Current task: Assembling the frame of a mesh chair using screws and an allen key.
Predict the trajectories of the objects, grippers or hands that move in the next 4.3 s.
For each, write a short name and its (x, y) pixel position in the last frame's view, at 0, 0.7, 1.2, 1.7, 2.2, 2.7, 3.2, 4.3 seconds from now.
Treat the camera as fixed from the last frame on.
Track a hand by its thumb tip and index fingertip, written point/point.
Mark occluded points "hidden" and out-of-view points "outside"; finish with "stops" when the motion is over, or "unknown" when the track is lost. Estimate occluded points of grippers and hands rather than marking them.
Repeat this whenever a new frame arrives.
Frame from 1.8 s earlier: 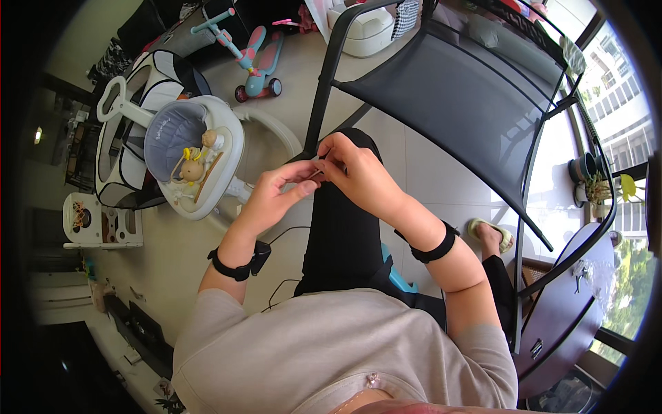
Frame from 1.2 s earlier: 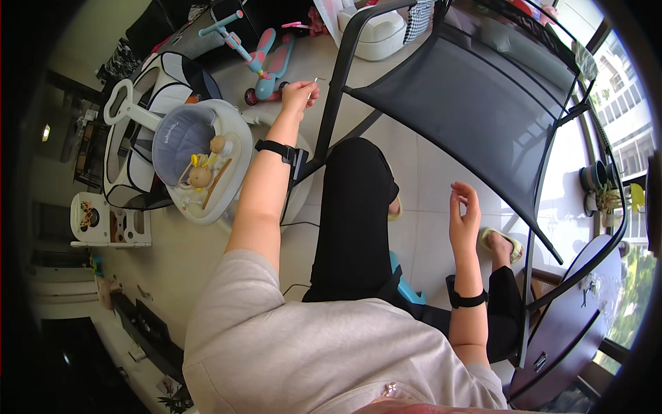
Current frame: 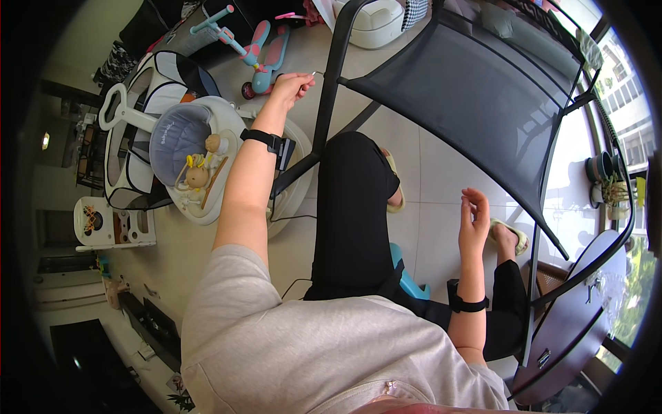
silver allen key: (312, 76) (305, 78) (307, 88) (316, 103) (327, 95) (327, 94) (328, 87) (329, 88)
black mesh rocking chair: (479, 99) (479, 99) (476, 92) (474, 88) (473, 85) (473, 85) (475, 84) (467, 66)
left hand: (312, 76)/(312, 78) (307, 75)/(307, 78) (310, 82)/(313, 87) (318, 93)/(324, 100) (328, 87)/(334, 95) (330, 89)/(333, 96) (329, 89)/(333, 94) (326, 95)/(329, 99)
right hand: (466, 201)/(468, 192) (466, 191)/(467, 182) (404, 110)/(402, 100) (419, 131)/(414, 115) (420, 129)/(416, 114) (419, 128)/(416, 114) (420, 129)/(416, 113) (421, 139)/(418, 120)

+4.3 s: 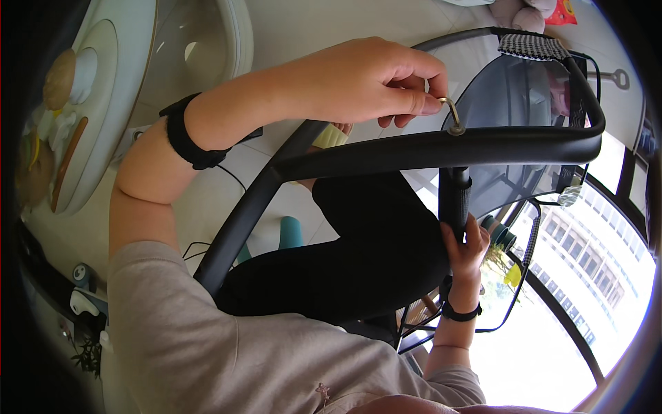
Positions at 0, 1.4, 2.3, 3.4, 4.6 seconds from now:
silver allen key: (446, 101) (450, 108) (439, 100) (429, 63) (402, 42)
black mesh rocking chair: (505, 129) (504, 131) (498, 156) (497, 208) (495, 195)
left hand: (429, 107)/(422, 109) (425, 94)/(447, 101) (440, 102)/(419, 116) (394, 68)/(425, 57) (423, 39)/(423, 47)
right hand: (443, 223)/(460, 207) (442, 223)/(458, 207) (437, 215)/(452, 200) (437, 195)/(450, 183) (446, 203)/(458, 195)

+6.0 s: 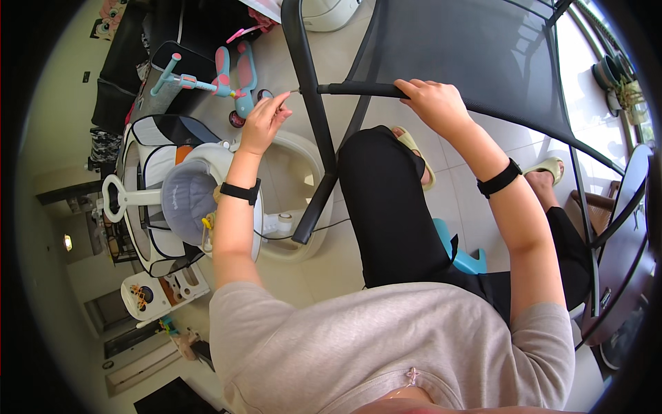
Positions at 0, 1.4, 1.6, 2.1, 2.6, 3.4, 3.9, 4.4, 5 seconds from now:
silver allen key: (291, 93) (299, 100) (296, 100) (296, 102) (297, 107) hidden hidden hidden hidden
black mesh rocking chair: (460, 52) (456, 61) (457, 62) (458, 63) (457, 61) (457, 61) (463, 50) (479, 55) (491, 58)
left hand: (287, 106)/(284, 91) (294, 97)/(309, 109) (292, 99)/(304, 121) (292, 98)/(295, 127) (292, 110)/(293, 116) (307, 114)/(314, 113) (319, 142)/(315, 120) (303, 213)/(294, 196) (320, 215)/(312, 203)
right hand: (406, 98)/(407, 89) (409, 104)/(408, 92) (406, 108)/(406, 94) (407, 109)/(408, 95) (401, 108)/(408, 97) (407, 109)/(411, 97) (415, 115)/(411, 93) (624, 188)/(644, 191) (622, 168)/(627, 177)

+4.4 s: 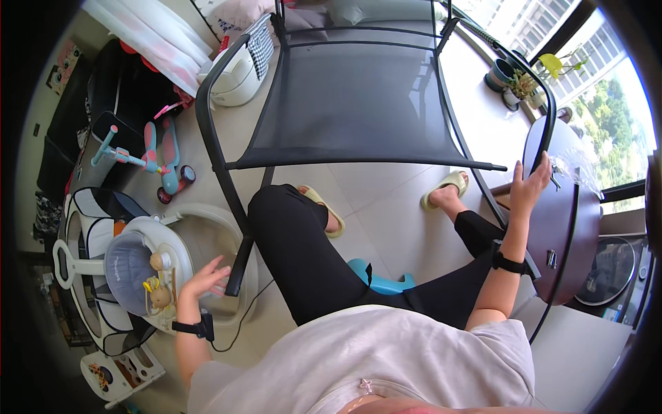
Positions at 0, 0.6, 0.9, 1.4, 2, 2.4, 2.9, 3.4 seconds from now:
black mesh rocking chair: (357, 106) (369, 105) (371, 92) (371, 58) (371, 46) (370, 58) (383, 87) (383, 87)
left hand: (230, 272)/(221, 260) (247, 275)/(238, 265) (242, 254)/(233, 247) (228, 198)/(221, 192) (226, 164)/(214, 147) (238, 151)/(222, 145) (208, 199)/(283, 148) (332, 231)/(339, 209)
right hand: (521, 162)/(544, 152) (523, 150)/(532, 154) (520, 137)/(529, 142) (512, 109)/(526, 115) (506, 99)/(520, 107) (504, 111)/(525, 116) (459, 192)/(488, 145) (402, 183)/(400, 165)

